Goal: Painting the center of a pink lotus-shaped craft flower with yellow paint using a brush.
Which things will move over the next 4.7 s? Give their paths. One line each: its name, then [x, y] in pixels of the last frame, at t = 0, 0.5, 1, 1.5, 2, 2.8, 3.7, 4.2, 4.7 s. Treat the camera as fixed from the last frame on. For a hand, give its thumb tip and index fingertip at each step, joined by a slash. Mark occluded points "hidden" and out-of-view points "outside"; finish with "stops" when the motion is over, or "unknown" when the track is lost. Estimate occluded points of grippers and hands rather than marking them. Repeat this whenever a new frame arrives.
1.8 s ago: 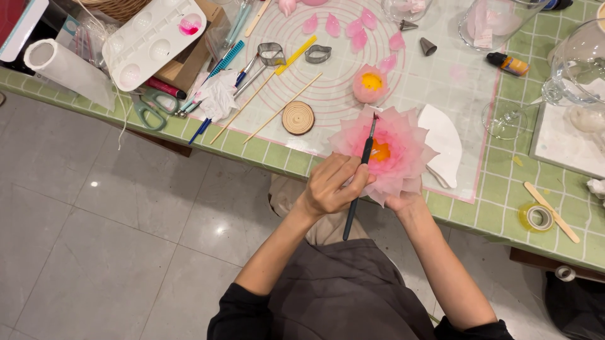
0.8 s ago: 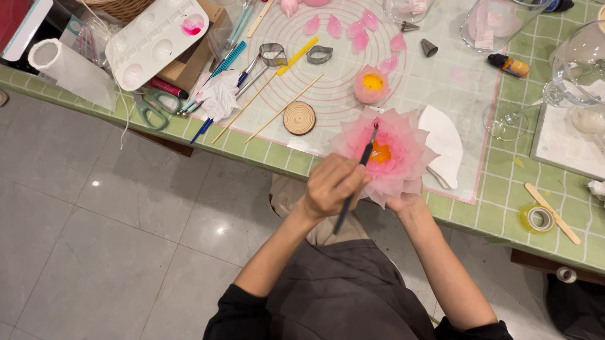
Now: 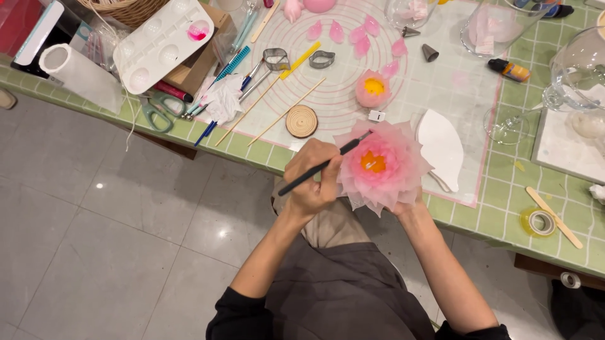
large pink lotus craft flower: [379, 166] [377, 171] [369, 175] [374, 174] [377, 165] stops
black-handled paintbrush: [325, 163] [332, 164] [313, 129] [343, 133] [331, 153] [341, 162] [338, 175] [316, 136] [333, 172]
left hand: [340, 153]/[336, 154] [346, 153]/[340, 156] [337, 124]/[332, 134] [356, 128]/[351, 136] [354, 140]/[346, 146] [356, 153]/[347, 152] [349, 162]/[342, 160] [325, 126]/[322, 136] [344, 150]/[335, 156]
right hand: [385, 168]/[373, 130] [400, 149]/[375, 139] [387, 153]/[366, 143] [396, 147]/[371, 138] [394, 167]/[374, 130] [398, 145]/[377, 132] [399, 144]/[376, 132] [400, 140]/[375, 127] [399, 143]/[374, 133]

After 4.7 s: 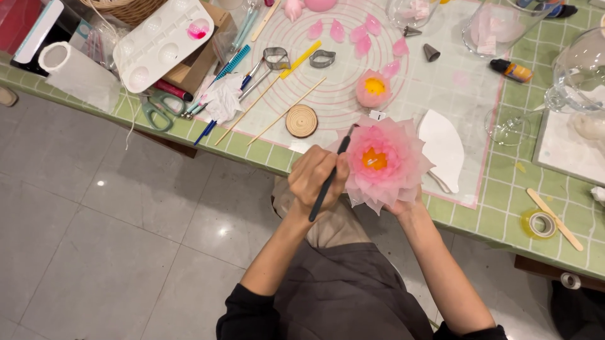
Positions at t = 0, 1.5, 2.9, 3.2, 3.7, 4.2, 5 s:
black-handled paintbrush: [333, 173] [342, 154] [348, 174] [350, 177] [335, 179] [338, 186] [359, 197]
left hand: [344, 151]/[336, 157] [359, 140]/[350, 145] [364, 161]/[356, 160] [366, 167]/[357, 165] [354, 164]/[344, 164] [353, 172]/[344, 171] [374, 185]/[361, 185]

